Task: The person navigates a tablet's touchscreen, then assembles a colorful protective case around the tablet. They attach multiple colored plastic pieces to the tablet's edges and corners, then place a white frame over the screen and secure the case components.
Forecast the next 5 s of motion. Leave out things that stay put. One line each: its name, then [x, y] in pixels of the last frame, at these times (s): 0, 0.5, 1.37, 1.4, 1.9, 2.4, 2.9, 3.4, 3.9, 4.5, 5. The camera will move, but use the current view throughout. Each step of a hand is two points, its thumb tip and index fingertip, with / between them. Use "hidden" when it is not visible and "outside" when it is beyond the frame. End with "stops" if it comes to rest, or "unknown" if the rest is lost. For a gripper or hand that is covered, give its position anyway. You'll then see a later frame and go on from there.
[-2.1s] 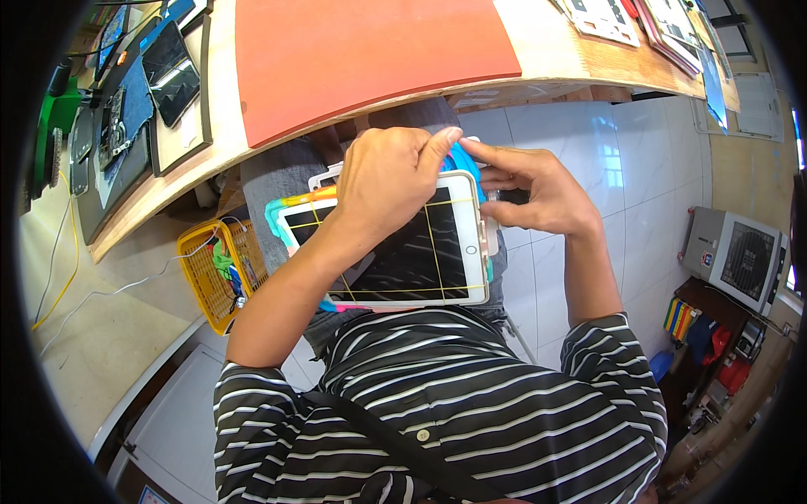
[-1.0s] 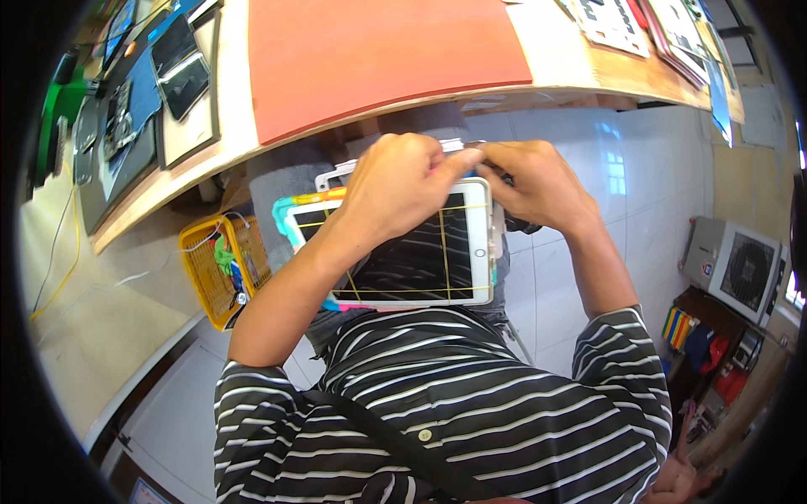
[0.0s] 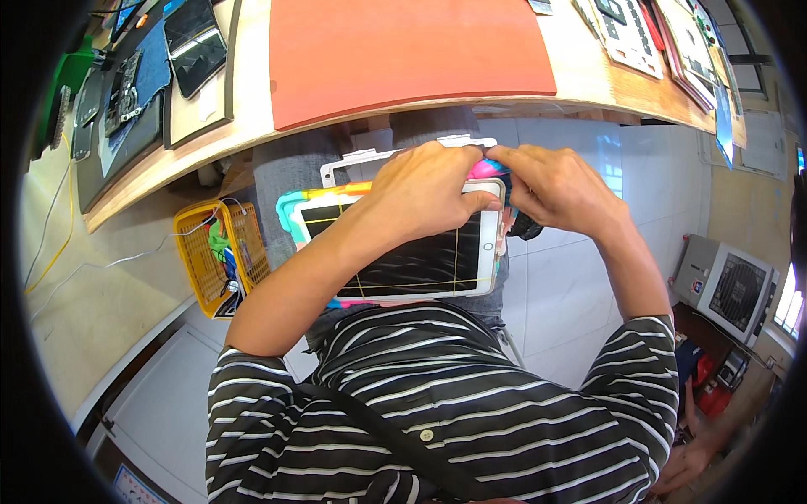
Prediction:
white tablet in multicolored case: [397, 242] [395, 243] [388, 242] [388, 243] [386, 231] [403, 207] [414, 233] [412, 228] [412, 229] [411, 276] [413, 249]
left hand: [493, 203]/[469, 167] [478, 200]/[452, 182] [453, 183]/[434, 169] [452, 189]/[432, 172] [433, 182]/[411, 163] [291, 146]/[309, 108] [387, 192]/[378, 144] [387, 142]/[392, 139] [375, 173]/[390, 149] [393, 256]/[408, 238] [418, 216]/[413, 180]
right hand: [511, 190]/[496, 153] [488, 206]/[488, 153] [454, 208]/[468, 158] [454, 208]/[468, 159] [463, 234]/[466, 178] [558, 177]/[527, 113] [487, 189]/[478, 147] [495, 163]/[470, 115] [512, 167]/[482, 124] [558, 293]/[513, 204] [517, 217]/[490, 150]

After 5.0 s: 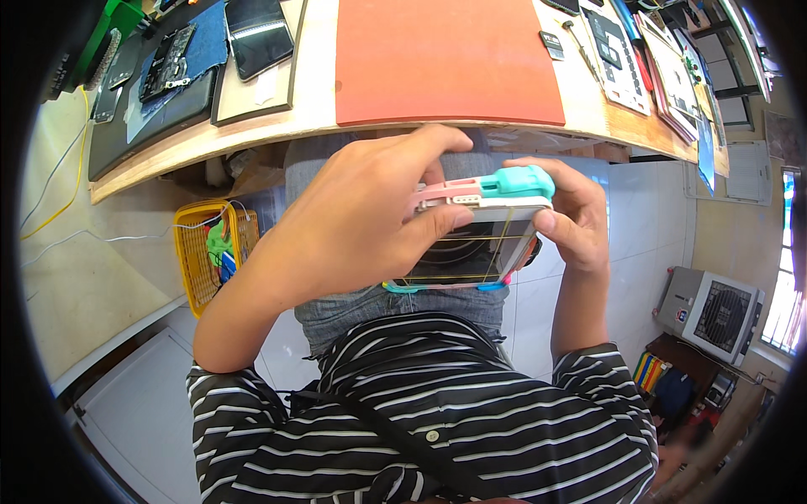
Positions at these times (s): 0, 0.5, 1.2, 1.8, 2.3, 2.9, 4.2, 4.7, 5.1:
white tablet in multicolored case: [448, 242] [439, 233] [434, 224] [429, 222] [429, 221] [430, 220] [428, 224] [422, 226] [422, 235]
left hand: [460, 209]/[455, 180] [450, 153]/[441, 168] [458, 161]/[447, 160] [438, 153]/[426, 141] [443, 147]/[441, 141] [467, 128]/[453, 127] [485, 164]/[457, 125] [465, 173]/[458, 146] [472, 195]/[459, 160]
right hand: [534, 218]/[511, 166] [516, 197]/[497, 135] [510, 185]/[495, 151] [500, 174]/[486, 142] [493, 175]/[479, 142] [512, 157]/[519, 104] [489, 134]/[497, 127] [497, 186]/[492, 162] [484, 171]/[471, 189]

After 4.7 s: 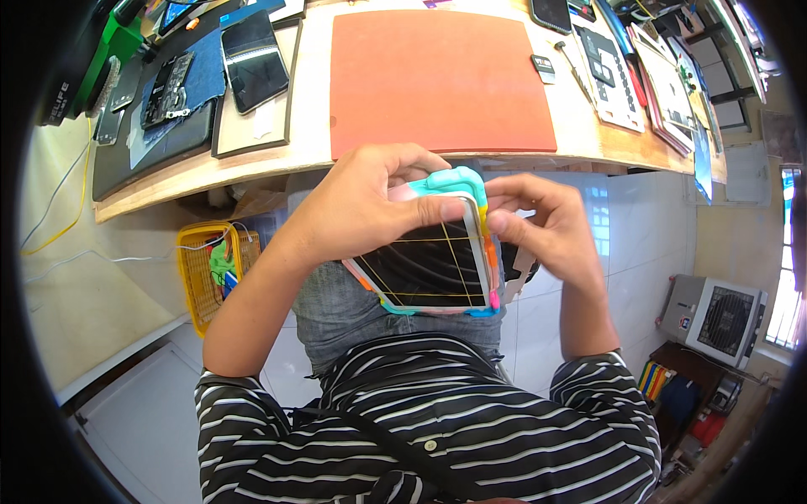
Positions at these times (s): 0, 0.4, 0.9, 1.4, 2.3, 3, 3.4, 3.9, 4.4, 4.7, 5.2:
white tablet in multicolored case: [416, 255] [417, 263] [411, 254] [408, 248] [340, 277] [336, 308] [379, 258] [390, 307] [376, 263] [370, 262] [363, 261]
white plastic case frame: [520, 267] [520, 267] [520, 267] [520, 267] [384, 208] [524, 145] [494, 83] [440, 78] stops
left hand: [456, 204]/[450, 176] [463, 226]/[452, 189] [445, 207]/[425, 154] [361, 193]/[321, 161] [192, 265]/[178, 249] [193, 301]/[186, 288] [286, 227]/[276, 227] [288, 329]/[266, 310] [290, 229]/[292, 223] [293, 216]/[314, 224] [293, 207]/[313, 213]
right hand: [488, 215]/[484, 190] [476, 200]/[464, 216] [471, 173]/[463, 189] [425, 200]/[433, 214] [473, 229]/[479, 212] [626, 168]/[613, 165] [572, 58]/[573, 49] [602, 62]/[587, 47] [340, 242]/[337, 197] [317, 235]/[311, 206] [327, 229]/[314, 214]

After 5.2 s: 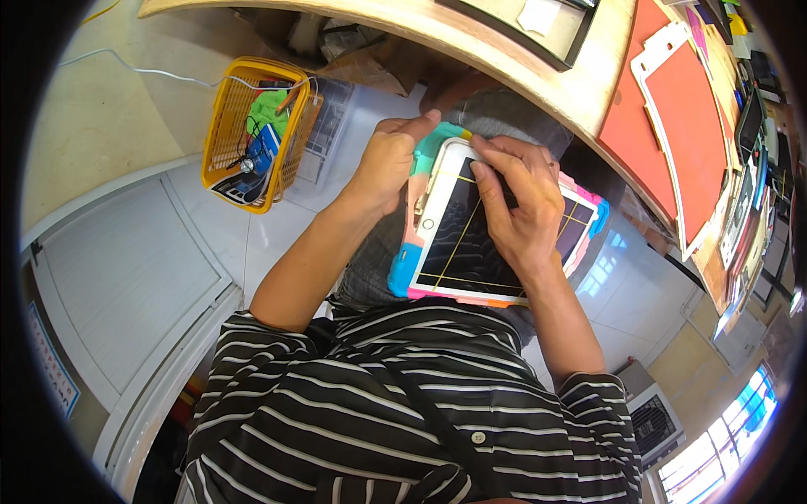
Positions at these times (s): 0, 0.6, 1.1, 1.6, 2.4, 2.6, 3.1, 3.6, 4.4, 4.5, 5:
white tablet in multicolored case: [492, 224] [494, 228] [495, 230] [495, 231] [495, 231] [495, 227] [497, 227] [504, 236] [511, 247] [515, 250] [522, 260]
left hand: [434, 110]/[451, 131] [432, 203]/[418, 161] [408, 160]/[409, 167] [416, 169]/[410, 169] [427, 154]/[430, 118] [437, 140]/[436, 118] [444, 124]/[439, 117] [442, 145]/[436, 140] [462, 148]/[453, 120] [462, 158]/[452, 125] [491, 187]/[487, 145]
right hand: [475, 167]/[475, 143] [475, 164]/[480, 136] [476, 166]/[482, 135] [438, 155]/[445, 139] [435, 156]/[440, 139] [448, 143]/[460, 119] [464, 166]/[479, 130] [454, 168]/[476, 121] [525, 208]/[539, 194] [519, 215]/[534, 204] [553, 191]/[536, 170]

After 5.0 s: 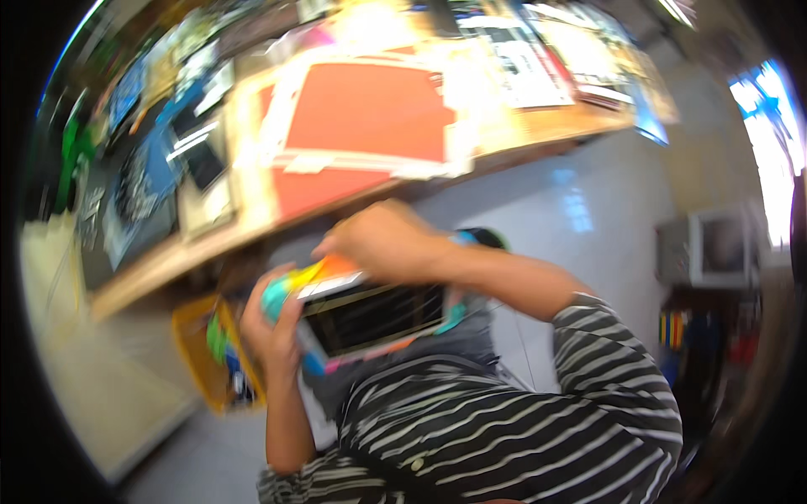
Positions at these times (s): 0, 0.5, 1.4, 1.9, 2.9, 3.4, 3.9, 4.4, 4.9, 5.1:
white tablet in multicolored case: [372, 310] [371, 307] [370, 307] [369, 304] [368, 305] [370, 304] [370, 310] [369, 310] [360, 295] [365, 295]
left hand: [294, 293]/[286, 270] [304, 294]/[300, 277] [283, 280]/[294, 283] [274, 275]/[291, 291] [282, 271]/[292, 270] [310, 282]/[283, 264] [350, 280]/[339, 260] [376, 284]/[368, 250] [349, 245]/[341, 231] [364, 241]/[356, 228]
right hand: [342, 254]/[326, 253] [339, 267]/[357, 254] [323, 261]/[349, 255] [322, 270]/[339, 256] [320, 260]/[329, 252] [402, 263]/[402, 235] [406, 254]/[402, 220] [419, 250]/[414, 227] [416, 256]/[417, 225] [424, 252]/[429, 230]

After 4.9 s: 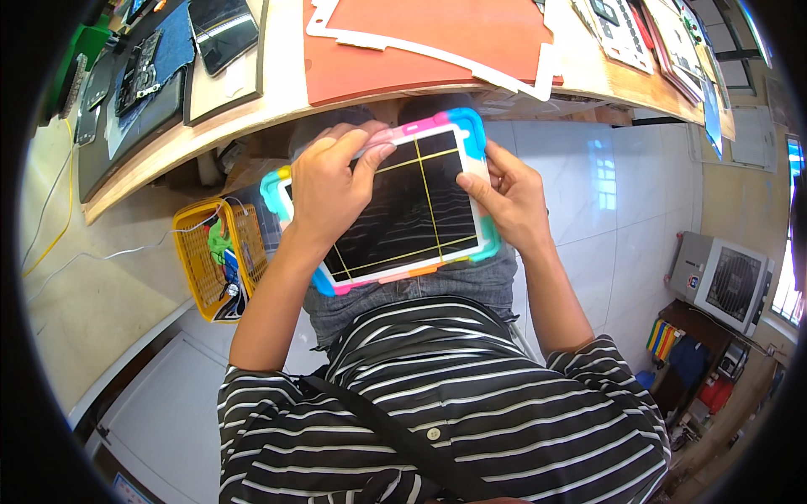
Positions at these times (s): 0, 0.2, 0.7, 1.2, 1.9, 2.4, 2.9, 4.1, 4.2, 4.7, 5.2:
white tablet in multicolored case: [386, 208] [391, 209] [390, 209] [393, 161] [390, 157] stops
left hand: [387, 147]/[381, 130] [405, 146]/[398, 130] [265, 180]/[261, 181] [283, 120]/[285, 117] [392, 237]/[398, 212] [400, 220]/[407, 215] [402, 222]/[411, 211] [424, 226]/[433, 219] [428, 226]/[438, 221] [428, 229]/[433, 224] [425, 229]/[432, 224]
right hand: [461, 176]/[467, 143] [468, 174]/[477, 152] [515, 169]/[506, 171] [490, 134]/[483, 141] [476, 227]/[477, 194] [476, 216]/[477, 207] [463, 222]/[471, 206] [466, 226]/[468, 217] [470, 225]/[465, 210] [455, 230]/[448, 224] [466, 232]/[453, 217]

